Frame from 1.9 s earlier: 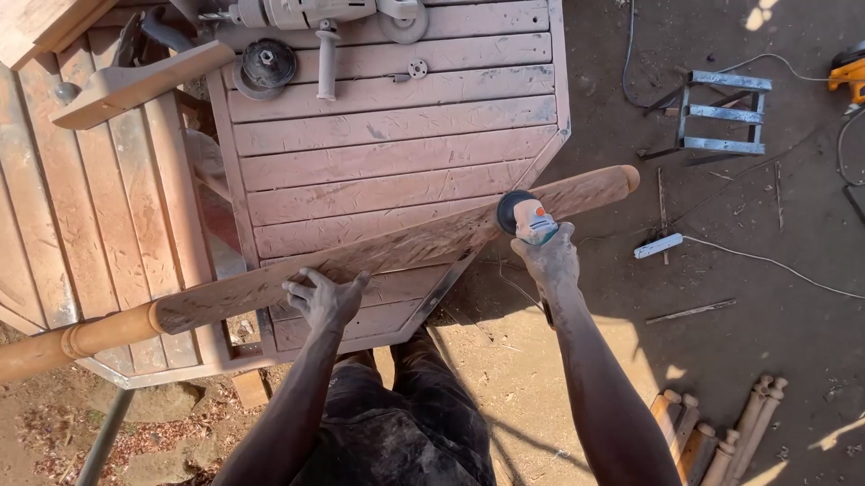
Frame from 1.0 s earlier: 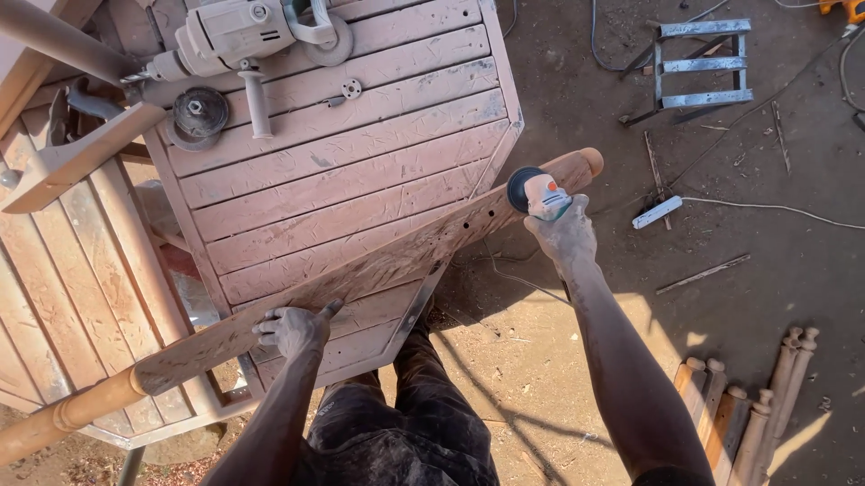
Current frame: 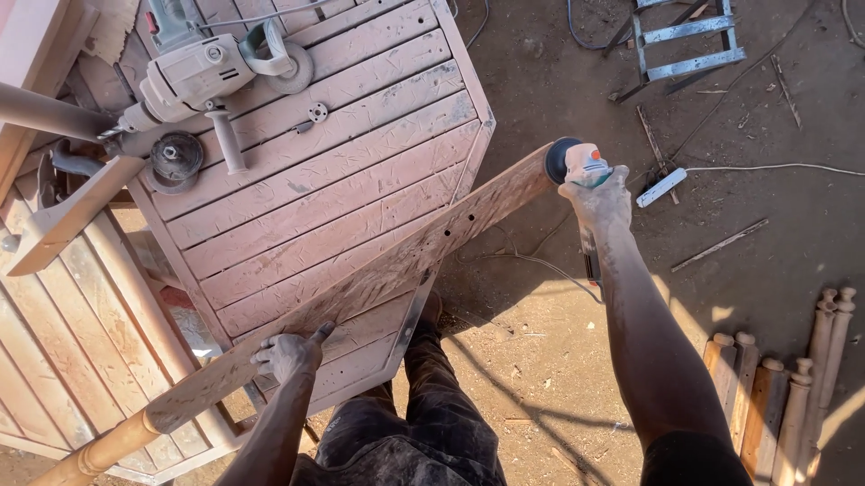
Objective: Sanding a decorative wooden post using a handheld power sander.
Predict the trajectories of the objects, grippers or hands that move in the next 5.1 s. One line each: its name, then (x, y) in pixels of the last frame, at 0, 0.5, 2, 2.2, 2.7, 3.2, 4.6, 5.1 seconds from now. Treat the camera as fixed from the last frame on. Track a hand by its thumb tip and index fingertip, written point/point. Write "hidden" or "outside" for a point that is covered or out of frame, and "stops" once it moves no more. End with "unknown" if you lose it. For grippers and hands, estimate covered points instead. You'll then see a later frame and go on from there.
handheld power sander (angle grinder with black disc): (585, 169) (577, 163) (593, 175) (534, 210) (568, 194) (527, 218) (510, 212) (557, 196)
right hand: (564, 192)/(609, 174) (562, 185)/(600, 168) (573, 196)/(615, 184) (521, 231)/(557, 214) (551, 216)/(592, 201) (517, 236)/(549, 219) (500, 235)/(534, 211) (541, 217)/(580, 204)

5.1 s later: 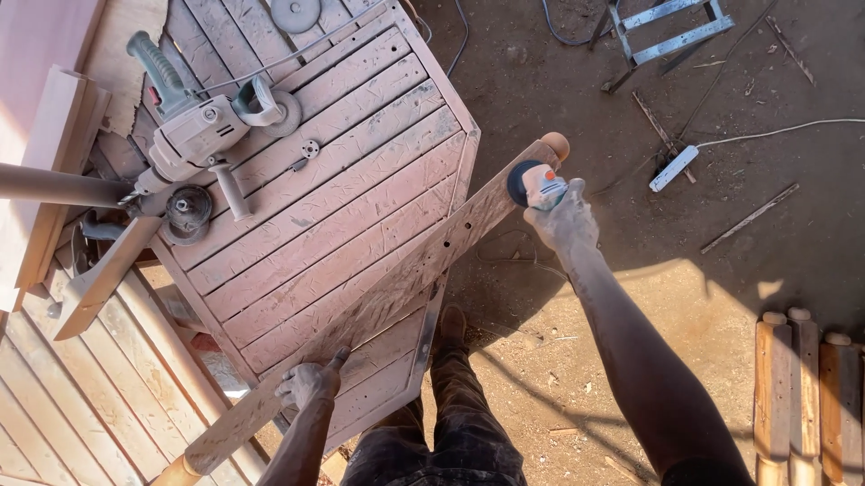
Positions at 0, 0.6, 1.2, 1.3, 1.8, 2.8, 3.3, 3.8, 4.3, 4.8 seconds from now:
handheld power sander (angle grinder with black disc): (543, 189) (516, 200) (452, 240) (475, 216) (482, 221) (433, 259) (540, 177) (485, 205) (560, 169) (544, 180)
left hand: (349, 349)/(281, 379) (351, 349)/(313, 376) (349, 344)/(285, 376) (348, 345)/(284, 377) (351, 344)/(281, 379) (349, 346)/(281, 380) (350, 346)/(281, 381) (350, 347)/(281, 381) (347, 346)/(279, 382) (350, 345)/(287, 379)
right hand: (530, 213)/(568, 193) (509, 222)/(544, 190) (456, 259)/(474, 226) (480, 242)/(502, 206) (477, 246)/(505, 218) (438, 279)/(455, 244) (530, 204)/(567, 182) (480, 230)/(510, 201) (543, 193)/(586, 178) (531, 204)/(571, 180)

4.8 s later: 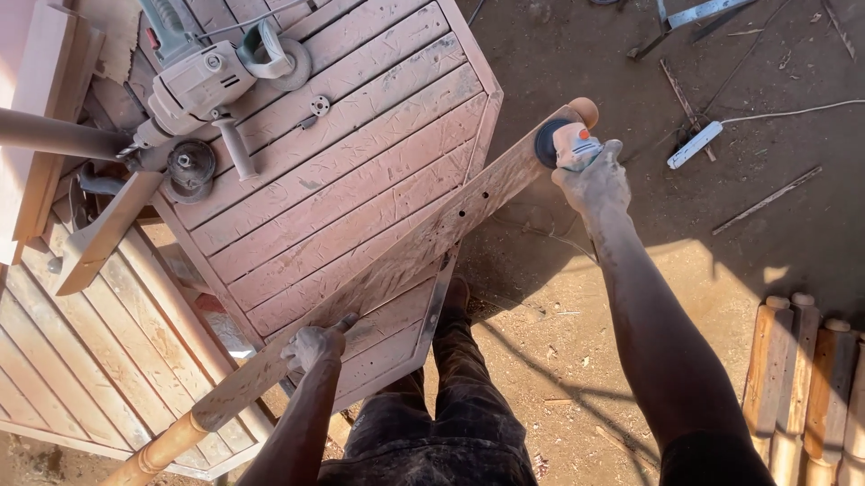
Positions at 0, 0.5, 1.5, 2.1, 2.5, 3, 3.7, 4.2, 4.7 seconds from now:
handheld power sander (angle grinder with black disc): (576, 149) (492, 211) (317, 345) (265, 394) (228, 424) (181, 456) (232, 419) (227, 422) (178, 442)
long decorative turned wooden post: (309, 327) (289, 342) (263, 371) (248, 385) (222, 408) (243, 394) stops
left hand: (363, 313)/(299, 343) (347, 316)/(280, 347) (272, 407)/(267, 408) (177, 450)/(168, 457) (172, 474)/(140, 456) (186, 452)/(165, 430) (180, 449)/(167, 427) (183, 449)/(169, 425) (194, 446)/(169, 424)
right hand: (561, 174)/(605, 150) (486, 239)/(518, 206) (302, 378)/(341, 328) (259, 427)/(286, 375) (233, 451)/(240, 410) (184, 483)/(191, 436) (240, 444)/(238, 402) (228, 451)/(243, 404) (187, 466)/(186, 424)

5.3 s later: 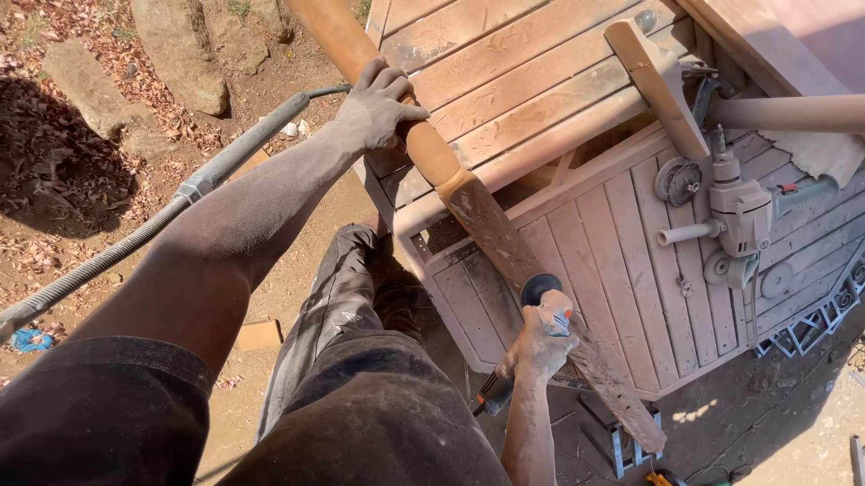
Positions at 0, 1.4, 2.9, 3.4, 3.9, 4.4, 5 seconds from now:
handheld power sander (angle grinder with black disc): (551, 313) (575, 346) (533, 269) (556, 318) (488, 233) (542, 332) (517, 274)
long decorative turned wooden post: (493, 235) (489, 229) (478, 220) (483, 227) (498, 241) (487, 233) (475, 222)
left hand: (390, 137)/(428, 114) (387, 130)/(429, 109) (400, 137)/(420, 109) (397, 124)/(419, 110) (410, 128)/(428, 111) (391, 130)/(424, 109) (402, 140)/(422, 102)
right hand: (526, 311)/(558, 338) (553, 339)/(581, 373) (508, 275)/(551, 280) (527, 312)/(563, 339) (466, 244)/(508, 241) (520, 333)/(554, 351) (496, 278)/(534, 286)

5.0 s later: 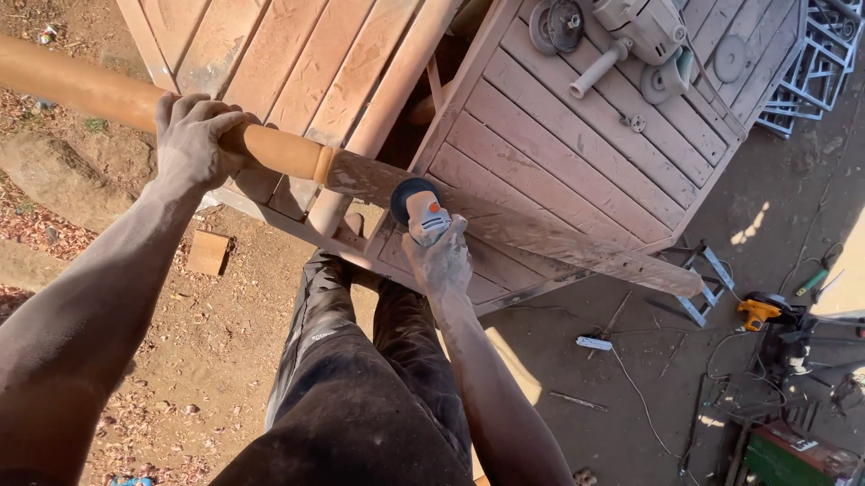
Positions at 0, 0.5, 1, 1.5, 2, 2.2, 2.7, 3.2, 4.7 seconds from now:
handheld power sander (angle grinder with black disc): (427, 220) (535, 269) (450, 230) (558, 273) (511, 244) (494, 234) (470, 226) (444, 223) (373, 192)
left hand: (254, 162)/(248, 117) (239, 158)/(246, 121) (252, 167)/(250, 123) (241, 165)/(243, 121) (279, 191)/(250, 156) (443, 291)/(413, 258) (468, 296)/(446, 268) (412, 292)/(400, 269) (259, 148)/(222, 91)
right hand: (407, 235)/(451, 221) (516, 277)/(555, 285) (431, 244)/(472, 232) (539, 281)/(572, 292) (494, 254)/(531, 254) (476, 252)/(509, 242) (448, 245)/(491, 232) (417, 242)/(467, 227) (347, 215)/(399, 202)

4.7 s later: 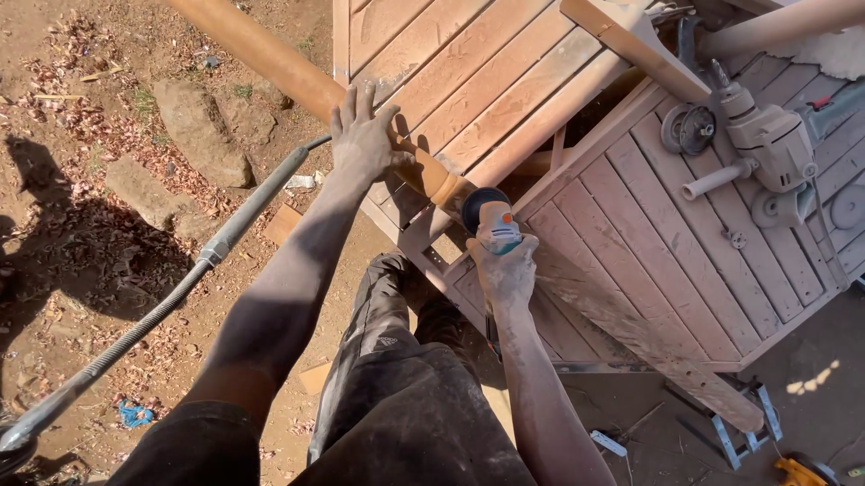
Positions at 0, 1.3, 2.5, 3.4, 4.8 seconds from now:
handheld power sander (angle grinder with black disc): (497, 229) (595, 303) (672, 363) (684, 380) (677, 374)
long decorative turned wooden post: (487, 223) (494, 228) (505, 242) (507, 245) (541, 260)
left hand: (408, 161)/(397, 106) (375, 169)/(403, 134) (529, 269)/(501, 199) (523, 267)/(495, 194) (600, 299)/(536, 217)
right hand: (470, 242)/(516, 245) (568, 305)/(608, 325) (649, 364)/(675, 384) (667, 380)/(685, 398) (661, 376)/(683, 392)

